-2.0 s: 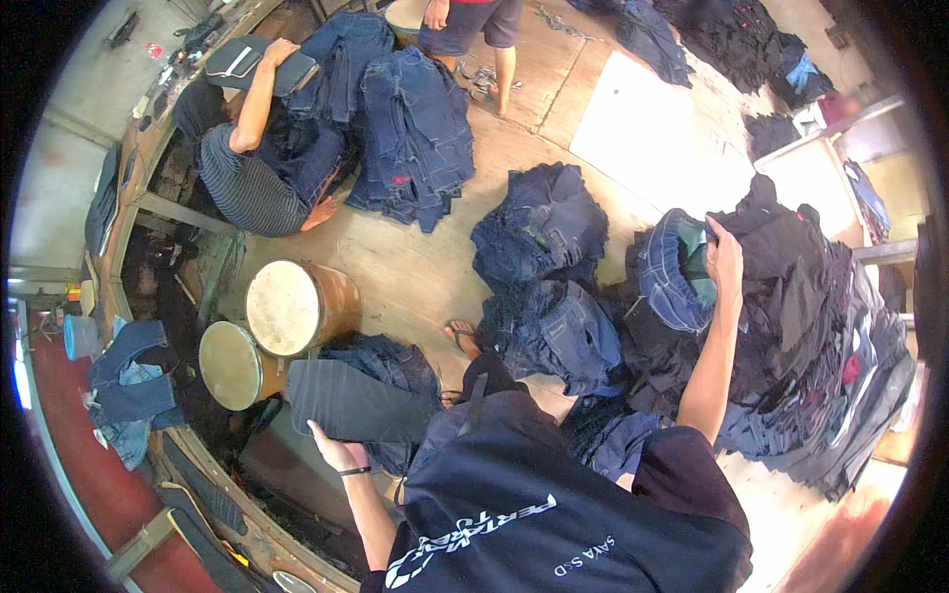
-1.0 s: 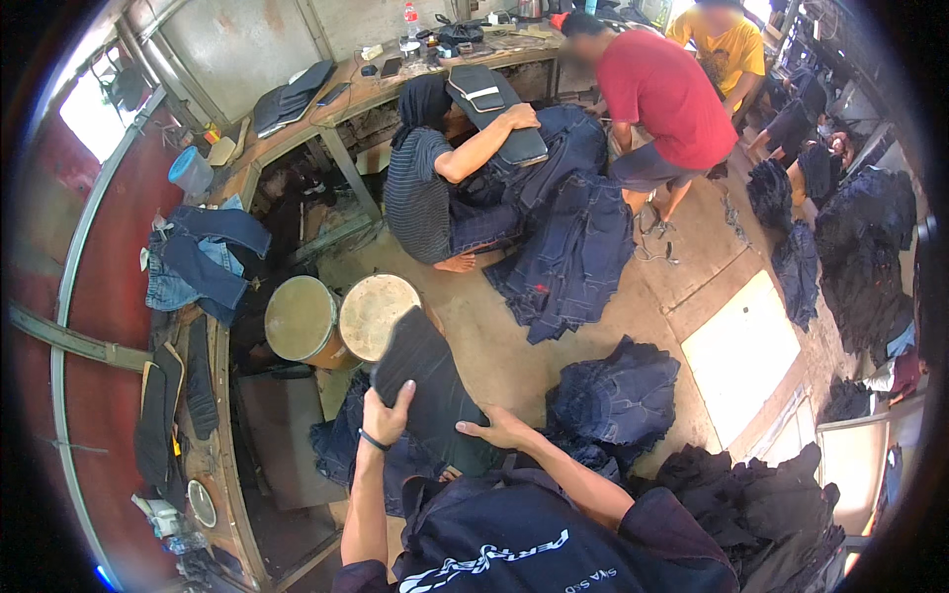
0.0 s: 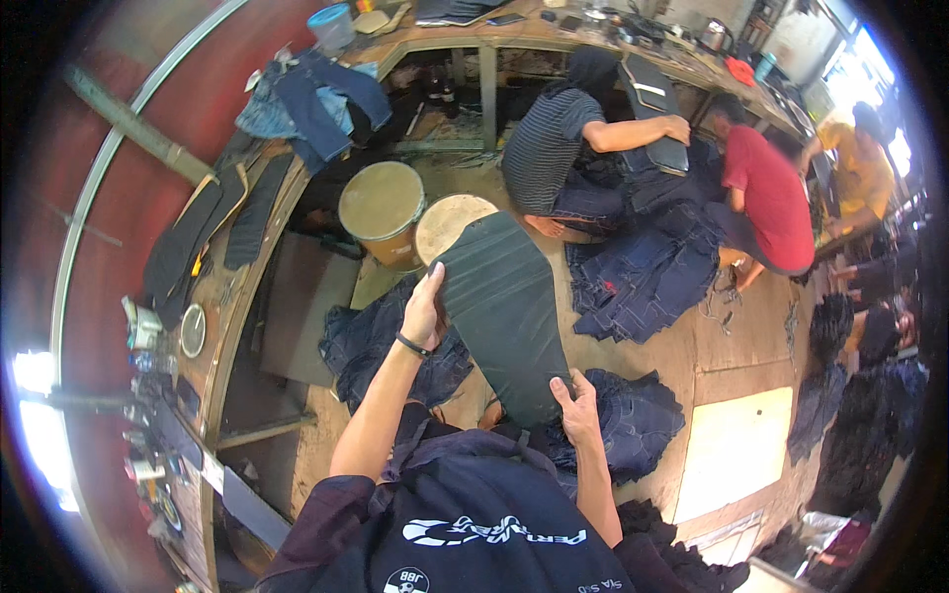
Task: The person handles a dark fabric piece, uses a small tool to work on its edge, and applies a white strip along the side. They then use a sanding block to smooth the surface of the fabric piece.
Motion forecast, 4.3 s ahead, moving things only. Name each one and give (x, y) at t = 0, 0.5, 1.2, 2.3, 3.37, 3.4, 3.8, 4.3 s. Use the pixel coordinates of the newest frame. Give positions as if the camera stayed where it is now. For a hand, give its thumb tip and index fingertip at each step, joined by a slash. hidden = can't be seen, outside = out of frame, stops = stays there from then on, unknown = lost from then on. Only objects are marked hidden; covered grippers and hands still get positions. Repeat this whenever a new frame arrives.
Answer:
dark ribbed fabric pad: (504, 311) (450, 344) (332, 478) (283, 524) (268, 492) (270, 487) (263, 485) (258, 486)
left hand: (441, 267)/(459, 262) (370, 313)/(397, 306) (281, 463)/(256, 446) (248, 495)/(226, 482) (255, 495)/(259, 488) (257, 492)/(261, 487) (254, 497)/(255, 497) (251, 501)/(259, 507)
right hand: (552, 382)/(548, 373) (509, 397)/(510, 388) (387, 485)/(398, 480) (325, 532)/(347, 529) (302, 536)/(318, 533) (307, 535)/(323, 533) (393, 503)/(403, 500) (456, 440)/(466, 438)

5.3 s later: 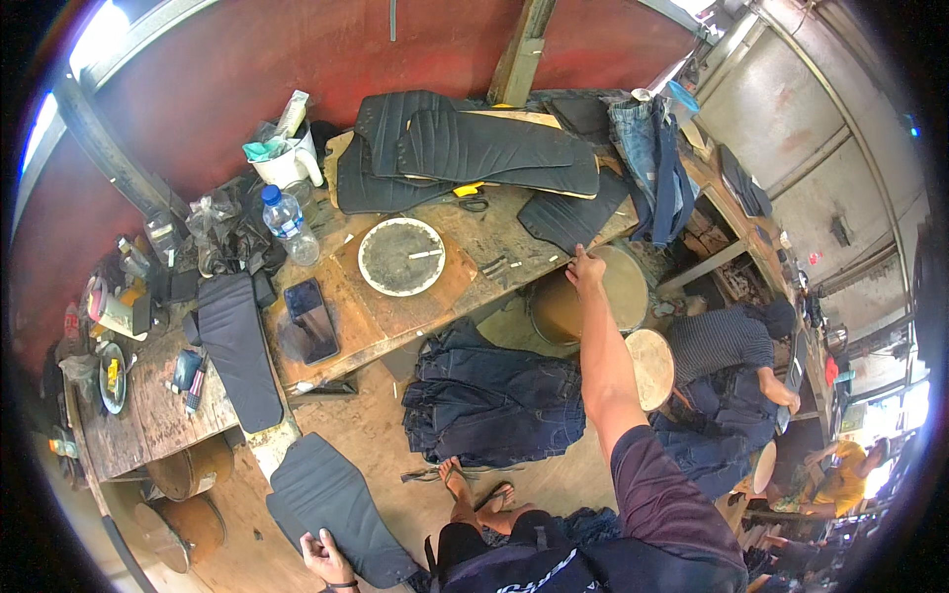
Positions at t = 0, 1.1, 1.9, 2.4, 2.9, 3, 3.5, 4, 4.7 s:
dark ribbed fabric pad: (335, 507) (329, 500) (437, 425) (448, 470) (598, 398) (596, 394) (560, 415) (551, 443) (498, 496)
left hand: (318, 531)/(314, 533) (312, 523)/(310, 528) (429, 433)/(398, 410) (459, 483)/(434, 470) (590, 417)/(583, 404) (591, 415)/(585, 401) (561, 429)/(543, 415) (552, 459)/(532, 451) (506, 508)/(488, 510)
right hand: (574, 244)/(576, 252) (511, 482)/(516, 480) (570, 498)/(571, 505) (600, 493)/(595, 498) (630, 472)/(627, 472) (629, 471)/(626, 471) (624, 466)/(621, 467) (624, 472)/(622, 473) (610, 446)/(610, 449)

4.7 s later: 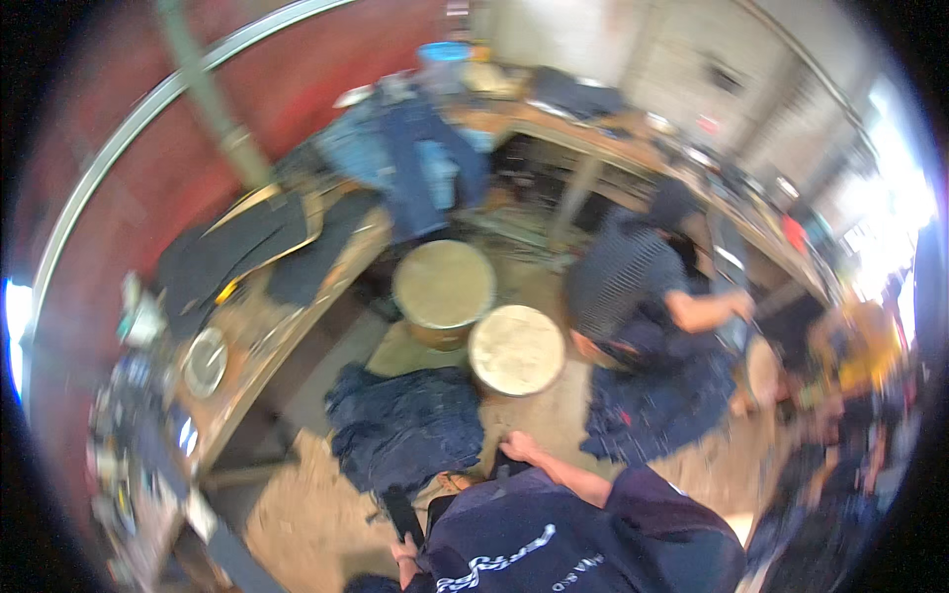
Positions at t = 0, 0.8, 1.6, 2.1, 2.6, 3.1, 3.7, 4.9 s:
dark ribbed fabric pad: (402, 519) hidden (392, 539) (343, 492) (322, 485) (238, 559) (238, 556) (253, 582)
dark ribbed fabric pad: (156, 445) (156, 445) (156, 445) (156, 445) (156, 445) (156, 445) (160, 447) (263, 561)
left hand: (410, 529)/(401, 533) (364, 473)/(353, 469) (414, 544)/(412, 543) (338, 505)/(341, 494) (322, 493)/(326, 487) (243, 564)/(243, 561) (247, 565)/(248, 555) (251, 578)/(258, 567)
right hand: (497, 445)/(505, 445) (528, 458)/(534, 462) (423, 445)/(425, 445) (368, 476)/(366, 462) (355, 438)/(366, 443) (192, 456)/(196, 441) (167, 431)/(170, 424) (280, 554)/(291, 540)

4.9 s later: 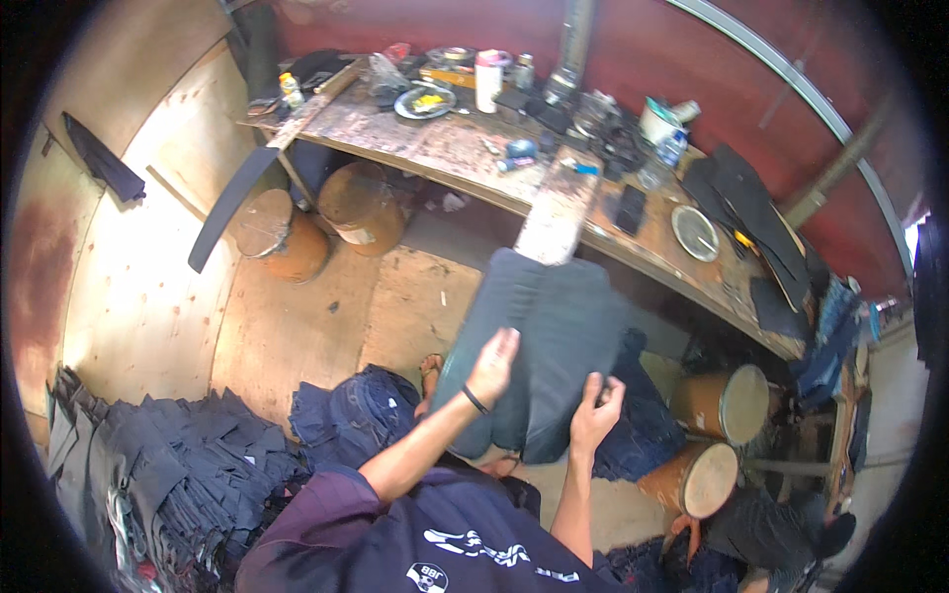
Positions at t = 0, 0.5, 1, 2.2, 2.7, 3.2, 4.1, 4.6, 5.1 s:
dark ribbed fabric pad: (504, 334) (368, 161) (340, 127) stops
dark ribbed fabric pad: (571, 356) (511, 305) (512, 321) (539, 371) (588, 440) (493, 372) (486, 371) (489, 376) (552, 399)
left hand: (514, 333)/(504, 328) (347, 159)/(347, 173) (340, 157)/(320, 158) (548, 330)/(548, 337) (524, 336)/(525, 298) (463, 336)/(457, 326) (470, 322)/(468, 309) (490, 342)/(469, 302) (543, 339)/(553, 331)
right hand: (595, 378)/(605, 382) (539, 354)/(547, 364) (544, 363)/(547, 377) (513, 422)/(496, 455) (574, 476)/(555, 487) (484, 413)/(496, 431) (480, 411)/(525, 392) (483, 412)/(525, 395) (590, 386)/(613, 366)

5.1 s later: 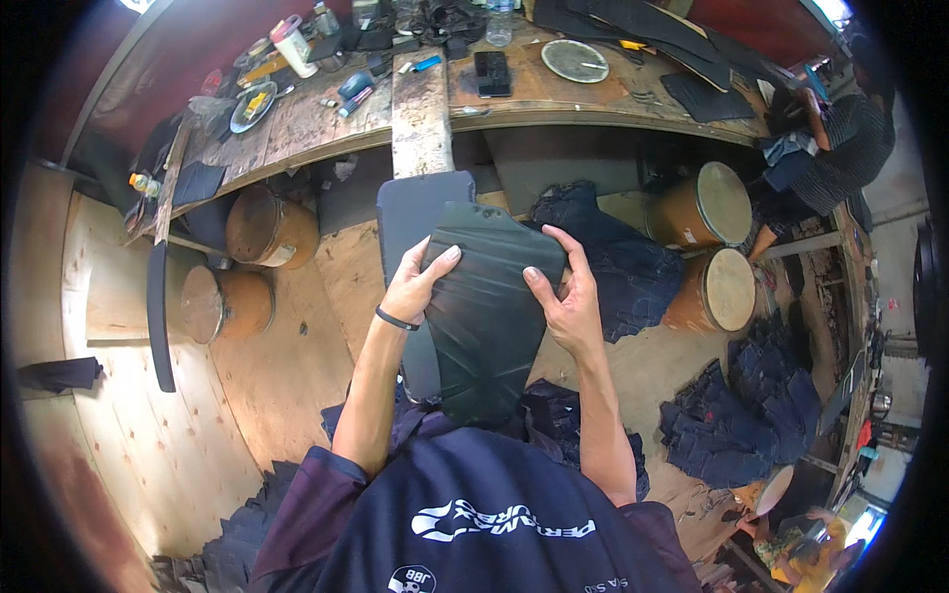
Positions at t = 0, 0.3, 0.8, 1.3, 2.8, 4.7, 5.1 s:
dark ribbed fabric pad: (489, 308) (537, 300) (586, 315) (659, 333) (667, 368) (674, 406) (705, 381)
left hand: (454, 250)/(463, 235) (498, 245)/(504, 220) (549, 252)/(553, 234) (633, 269)/(629, 255) (691, 321)/(703, 299) (454, 209)/(432, 180) (470, 213)/(448, 185)
right hand: (529, 270)/(545, 235) (581, 270)/(599, 251) (609, 302)/(625, 275) (667, 323)/(686, 310) (658, 385)/(671, 359) (651, 444)/(644, 437) (685, 416)/(675, 415)

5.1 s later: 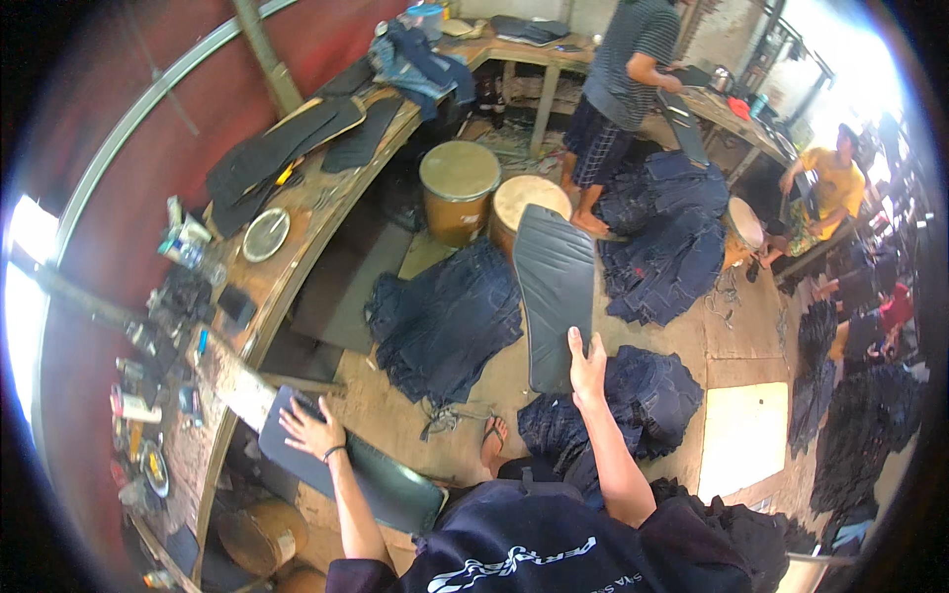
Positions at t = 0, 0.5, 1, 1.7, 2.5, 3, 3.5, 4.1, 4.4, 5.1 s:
dark ribbed fabric pad: (555, 294) (338, 474) (337, 460) (323, 439) stops
screwdriver with red, white and blue handle: (196, 405) (196, 405) (196, 405) (196, 405) (196, 405) (196, 405) (207, 408) (285, 427) (254, 433) (243, 423)
left hand: (319, 401)/(290, 401) (286, 467)/(280, 457) (349, 438)/(320, 409) (317, 401)/(307, 378) (170, 358)/(183, 351) (70, 378)/(74, 354) (173, 399)/(177, 398) (292, 448)/(285, 421) (283, 433)/(282, 413) (292, 432)/(295, 419)
right hand: (575, 327)/(578, 331) (392, 477)/(408, 442) (399, 512)/(405, 465) (351, 459)/(361, 428) (254, 330)/(262, 304) (253, 311)/(261, 301) (217, 435)/(225, 415) (313, 448)/(326, 443) (279, 446)/(293, 443) (268, 435)/(285, 443)

